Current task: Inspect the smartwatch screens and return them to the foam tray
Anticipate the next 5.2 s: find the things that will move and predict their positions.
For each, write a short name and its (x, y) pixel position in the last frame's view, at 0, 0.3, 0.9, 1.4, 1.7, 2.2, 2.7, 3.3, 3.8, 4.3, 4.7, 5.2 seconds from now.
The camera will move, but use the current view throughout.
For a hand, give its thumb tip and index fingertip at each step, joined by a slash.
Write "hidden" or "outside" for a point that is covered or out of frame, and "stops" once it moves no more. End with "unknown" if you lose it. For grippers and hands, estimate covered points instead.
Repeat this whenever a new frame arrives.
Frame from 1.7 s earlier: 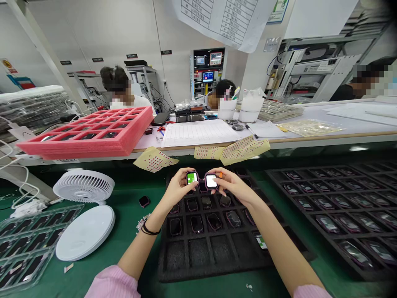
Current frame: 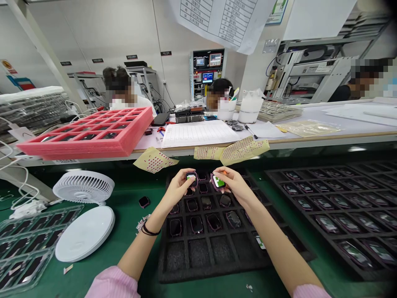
purple smartwatch: (192, 179) (191, 179) (191, 178) (191, 177) (203, 187) (200, 189) (201, 191) stops
purple smartwatch: (218, 180) (216, 179) (214, 179) (212, 178) (211, 185) (206, 188) (207, 191) stops
orange stick tool: hidden hidden (222, 173) (221, 176) (218, 179) (213, 183) (215, 185) (225, 173) (257, 193) (256, 199) (254, 191) (251, 192)
left hand: (197, 176)/(195, 171) (197, 176)/(195, 172) (196, 176)/(194, 171) (199, 183)/(194, 169) (207, 195)/(206, 177) (203, 196)/(206, 179) (203, 197)/(207, 181) (204, 197)/(206, 179) (205, 200)/(206, 179) stops
right hand: (214, 173)/(214, 175) (211, 180)/(212, 174) (214, 175)/(210, 172) (214, 176)/(209, 170) (210, 176)/(203, 174) (205, 188)/(199, 179) (207, 193)/(199, 181) (216, 180)/(212, 168) (257, 190)/(233, 197) (247, 193)/(227, 197) (240, 186)/(221, 191) (238, 187)/(220, 192)

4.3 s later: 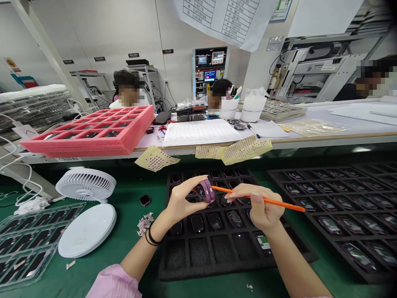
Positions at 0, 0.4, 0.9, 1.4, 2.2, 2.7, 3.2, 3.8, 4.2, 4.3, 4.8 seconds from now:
purple smartwatch: (204, 192) (204, 190) (205, 190) (204, 189) (204, 189) (196, 194) (203, 201) (179, 221) (173, 254) (173, 252) (176, 251)
purple smartwatch: (210, 190) (209, 188) (210, 189) (209, 187) (209, 187) (205, 193) (214, 200) (204, 216) (201, 251) stops
orange stick tool: (259, 199) (256, 190) (253, 192) (259, 190) (253, 190) (226, 195) (238, 203) (232, 217) (223, 241) (247, 234) (299, 234)
left hand: (208, 200)/(208, 179) (207, 198)/(209, 178) (208, 199)/(210, 178) (208, 197)/(209, 176) (207, 198)/(208, 177) (211, 203)/(207, 182) (212, 213)/(205, 190) (188, 231)/(182, 210) (176, 261)/(182, 250) (181, 254)/(188, 247) (229, 241)/(220, 242)
right hand: (249, 192)/(229, 197) (242, 186)/(223, 191) (240, 187)/(221, 191) (246, 183)/(227, 189) (242, 183)/(226, 192) (203, 196)/(222, 195) (217, 195)/(233, 203) (209, 216)/(226, 221) (209, 237)/(221, 244) (233, 225)/(239, 235) (290, 227)/(288, 232)

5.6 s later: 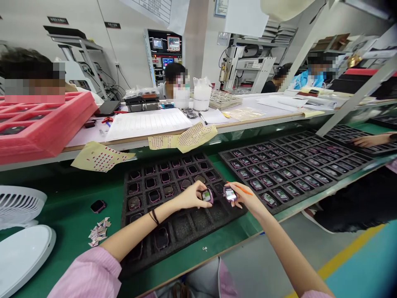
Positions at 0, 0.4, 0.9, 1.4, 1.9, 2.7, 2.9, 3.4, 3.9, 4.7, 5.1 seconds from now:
orange stick tool: (244, 190) (187, 169) (181, 169) stops
purple smartwatch: (207, 195) (163, 175) (160, 177) stops
purple smartwatch: (230, 195) (177, 172) (171, 173) (172, 176) (173, 175) (171, 174) (171, 175) (172, 174) stops
left hand: (211, 207)/(206, 191) (168, 178)/(166, 170) (161, 175)/(162, 170) (161, 174)/(163, 171) (159, 174)/(163, 171) (164, 178)/(161, 170) (164, 178)/(161, 170) (162, 176)/(161, 169) (160, 175)/(161, 173) (160, 175)/(162, 171) (163, 177)/(162, 174)
right hand: (229, 186)/(224, 187) (178, 174)/(177, 169) (173, 172)/(171, 169) (172, 174)/(171, 170) (174, 171)/(172, 170) (171, 178)/(170, 170) (172, 175)/(171, 170) (171, 176)/(171, 170) (173, 173)/(173, 172) stops

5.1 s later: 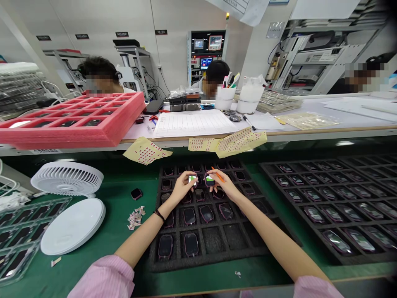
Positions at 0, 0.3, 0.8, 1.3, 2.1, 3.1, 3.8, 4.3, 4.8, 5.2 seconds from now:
orange stick tool: (219, 175) (219, 176) (219, 175) (217, 175) (217, 176) hidden (210, 179) (211, 184) (209, 185) (225, 174)
purple smartwatch: (193, 180) (195, 178) (196, 177) (194, 180) (195, 178) (196, 178) (198, 186) (199, 187) (197, 189) (195, 184)
purple smartwatch: (210, 180) (209, 179) (209, 178) (208, 178) (210, 177) (213, 178) (204, 185) (204, 185) (203, 186) (200, 181)
left hand: (198, 179)/(195, 175) (199, 180)/(197, 172) (198, 180)/(197, 169) (196, 175)/(196, 173) (200, 180)/(197, 172) (202, 186)/(198, 171) (205, 192)/(204, 179) (204, 193)/(205, 179) (204, 193)/(206, 180) (201, 189)/(201, 175)
right hand: (210, 175)/(208, 175) (210, 175)/(207, 174) (209, 177)/(207, 173) (207, 181)/(207, 173) (207, 182)/(208, 173) (213, 172)/(210, 173) (203, 188)/(199, 176) (205, 188)/(200, 181) (201, 190)/(197, 180) (226, 168)/(213, 175)

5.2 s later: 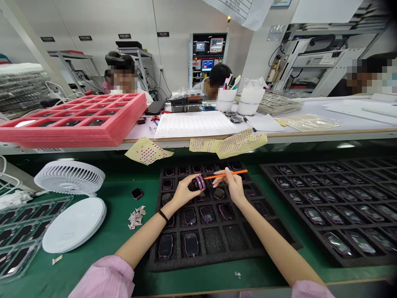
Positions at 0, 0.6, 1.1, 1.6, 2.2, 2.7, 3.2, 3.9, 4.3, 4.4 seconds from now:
orange stick tool: (226, 175) (225, 178) (223, 179) (221, 180) (215, 180) (217, 179) (221, 175) (242, 239) (222, 233) (208, 227)
purple smartwatch: (196, 185) (195, 186) (195, 185) (195, 186) (198, 187) (199, 185) (195, 179) (213, 242) hidden hidden
purple smartwatch: (201, 181) (201, 182) (201, 182) (200, 183) (204, 184) (206, 183) (208, 181) (236, 237) stops
left hand: (202, 190)/(202, 175) (202, 190)/(201, 176) (202, 189)/(202, 175) (201, 191)/(202, 177) (205, 193)/(204, 177) (206, 191)/(203, 176) (202, 185)/(197, 174) (223, 256)/(224, 232) (216, 257)/(211, 270) (189, 241)/(186, 252)
right hand: (226, 168)/(214, 175) (222, 174)/(212, 182) (220, 175)/(209, 183) (217, 177)/(209, 186) (202, 187)/(213, 183) (206, 182)/(216, 182) (210, 178)/(221, 181) (233, 245)/(233, 242) (214, 250)/(207, 229) (207, 255)/(201, 233)

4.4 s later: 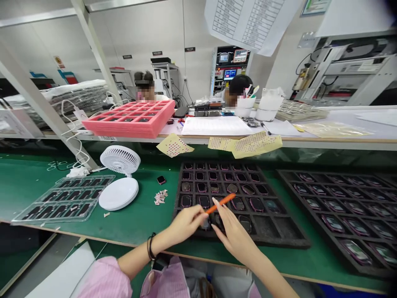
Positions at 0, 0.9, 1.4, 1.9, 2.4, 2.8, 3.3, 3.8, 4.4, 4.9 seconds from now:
orange stick tool: (220, 204) (144, 191) stops
stack of purple smartwatches: hidden hidden (190, 163) (201, 163) (212, 159) (213, 163) (213, 163) (219, 157) (225, 161) (224, 173)
left hand: (203, 211)/(200, 220) (191, 170)/(193, 171) (189, 168)/(192, 161) (200, 168)/(206, 162) (211, 165)/(214, 160) (208, 167)/(215, 163) (213, 168)/(216, 164) (220, 163)/(222, 158) (226, 167)/(230, 160) (228, 181)/(230, 167)
right hand: (217, 225)/(214, 204) (212, 214)/(213, 215) (203, 188)/(198, 180) (204, 188)/(199, 181) unknown

